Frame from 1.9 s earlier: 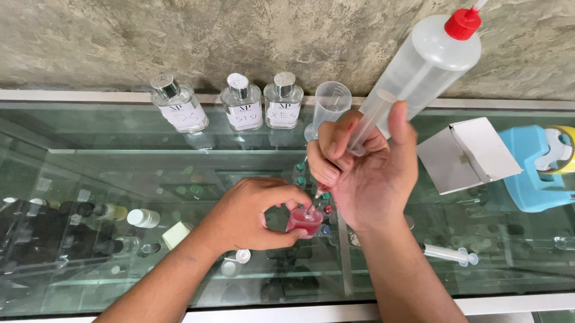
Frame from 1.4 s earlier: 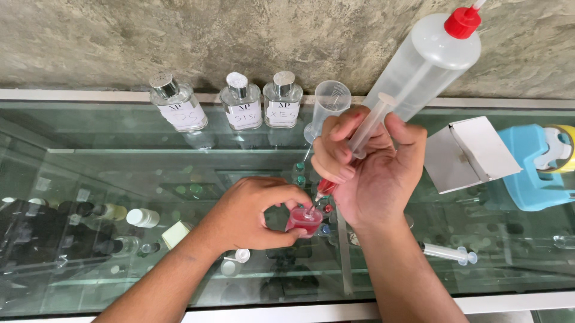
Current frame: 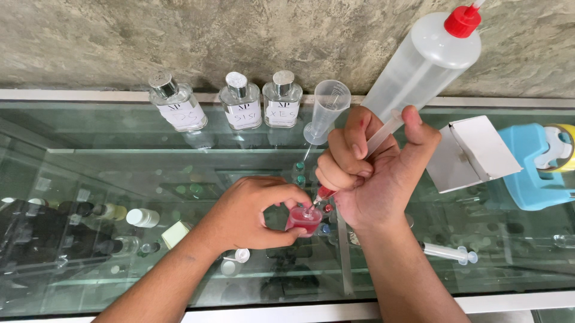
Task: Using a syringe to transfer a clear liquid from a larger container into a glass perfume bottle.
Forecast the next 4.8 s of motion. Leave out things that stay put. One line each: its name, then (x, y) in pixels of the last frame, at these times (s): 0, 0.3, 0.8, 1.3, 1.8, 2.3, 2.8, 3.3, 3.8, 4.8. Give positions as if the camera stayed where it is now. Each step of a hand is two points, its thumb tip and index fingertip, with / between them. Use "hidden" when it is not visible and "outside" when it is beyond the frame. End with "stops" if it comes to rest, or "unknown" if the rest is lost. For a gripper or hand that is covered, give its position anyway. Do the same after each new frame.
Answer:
clear plastic syringe with needle: (357, 159) (356, 160) (356, 160) (355, 161) (354, 162) (353, 163) (352, 163) (352, 165) stops
right hand: (407, 113)/(364, 154) (408, 114)/(367, 156) (408, 116)/(368, 155) (402, 118)/(370, 156) (399, 122)/(370, 157) (394, 125)/(370, 157) (392, 126)/(369, 158) (387, 133)/(370, 157) (386, 135)/(370, 158) (382, 140)/(370, 157)

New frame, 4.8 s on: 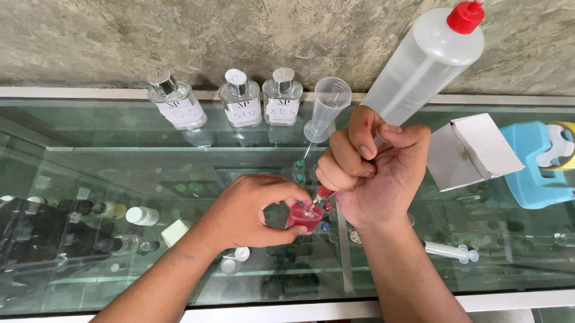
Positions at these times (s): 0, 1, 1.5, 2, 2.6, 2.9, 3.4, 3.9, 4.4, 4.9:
clear plastic syringe with needle: (349, 166) (348, 167) (348, 168) (346, 169) (346, 170) (345, 171) (313, 160) (317, 156) (333, 149) (344, 148)
right hand: (384, 137)/(371, 155) (380, 139)/(368, 148) (375, 142)/(368, 146) (372, 142)/(368, 146) (367, 143)/(367, 145) (364, 143)/(366, 146) (314, 131)/(305, 142) (325, 120)/(311, 134) (346, 112)/(325, 123) (369, 108)/(340, 114)

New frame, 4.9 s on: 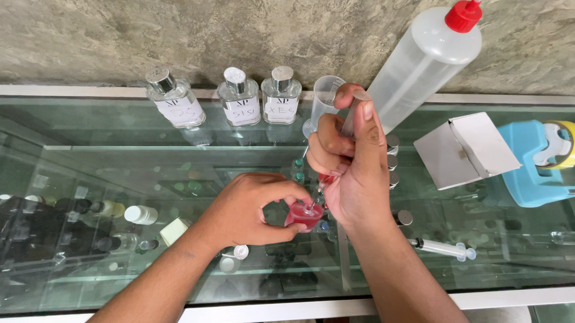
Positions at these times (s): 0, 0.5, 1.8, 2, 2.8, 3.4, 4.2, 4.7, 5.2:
clear plastic syringe with needle: (342, 145) (354, 149) (365, 154) (366, 154) (365, 157) (361, 160) (355, 163) (352, 165) (349, 167)
right hand: (367, 105)/(338, 112) (395, 108)/(349, 111) (428, 105)/(369, 172) (430, 106)/(374, 169) (417, 115)/(376, 165) (400, 120)/(375, 161) (388, 130)/(374, 159) (379, 135)/(373, 158) (374, 143)/(371, 156)

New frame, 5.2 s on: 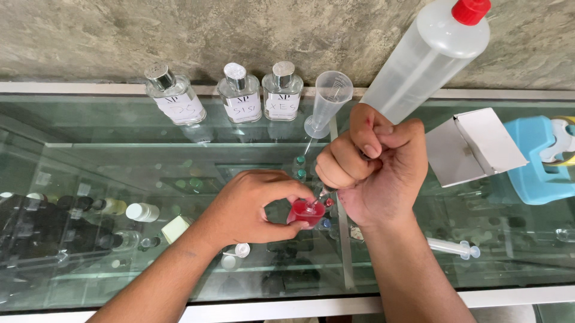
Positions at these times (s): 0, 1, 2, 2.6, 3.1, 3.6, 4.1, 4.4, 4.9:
clear plastic syringe with needle: (352, 164) (329, 150) (342, 145) (349, 146) (346, 149) (354, 146) (360, 149) (364, 145) (372, 149)
right hand: (378, 140)/(374, 154) (339, 126)/(325, 131) (364, 107)/(335, 111) (379, 106)/(338, 82) (367, 110)/(345, 130) (381, 105)/(354, 123) (410, 110)/(366, 131) (435, 107)/(367, 134) (434, 104)/(383, 151)

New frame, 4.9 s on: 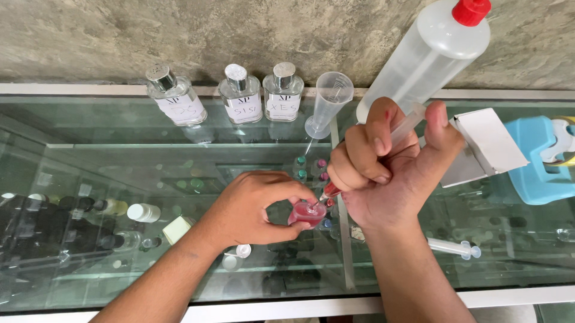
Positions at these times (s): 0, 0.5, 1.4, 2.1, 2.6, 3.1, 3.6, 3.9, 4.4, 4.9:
clear plastic syringe with needle: (373, 151) (371, 156) (364, 163) (358, 167) (358, 168) (362, 165) (380, 175) (444, 222) (416, 279) (418, 264)
left hand: (307, 225)/(313, 203) (308, 225)/(313, 201) (307, 224)/(314, 202) (303, 224)/(314, 202) (307, 225)/(313, 203) (308, 221)/(309, 204) (293, 213)/(303, 193) (300, 214)/(304, 194) (297, 220)/(308, 197) (285, 220)/(287, 186)
right hand: (435, 107)/(384, 153) (423, 117)/(385, 142) (398, 137)/(381, 126) (383, 140)/(384, 121) (378, 143)/(385, 121) (384, 142)/(396, 126) (398, 166)/(421, 167) (462, 230)/(508, 246) (417, 289)/(419, 293) (418, 290)/(414, 285)

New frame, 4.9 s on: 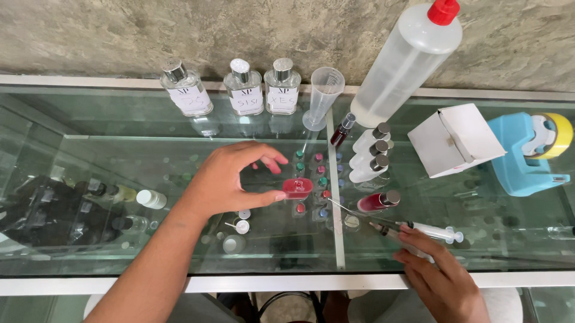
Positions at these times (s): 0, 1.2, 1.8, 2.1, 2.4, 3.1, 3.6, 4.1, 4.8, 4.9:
spray pump with dip tube: (242, 227) (242, 227) (244, 229) (294, 219) (340, 182) (342, 204) (318, 185) (299, 181) stops
left hand: (281, 196)/(284, 166) (293, 195)/(288, 181) (292, 195)/(289, 180) (291, 194)/(291, 179) (293, 195)/(292, 179) (294, 195)/(292, 181) (295, 196)/(291, 182) stops
right hand: (402, 265)/(399, 261) (229, 244)/(252, 225) (239, 235)/(251, 224) (282, 230)/(290, 212) (335, 195)/(338, 164) (341, 217)/(339, 180) (314, 193)/(309, 164) (299, 188)/(295, 167) (300, 190)/(298, 178) (298, 190)/(297, 177)

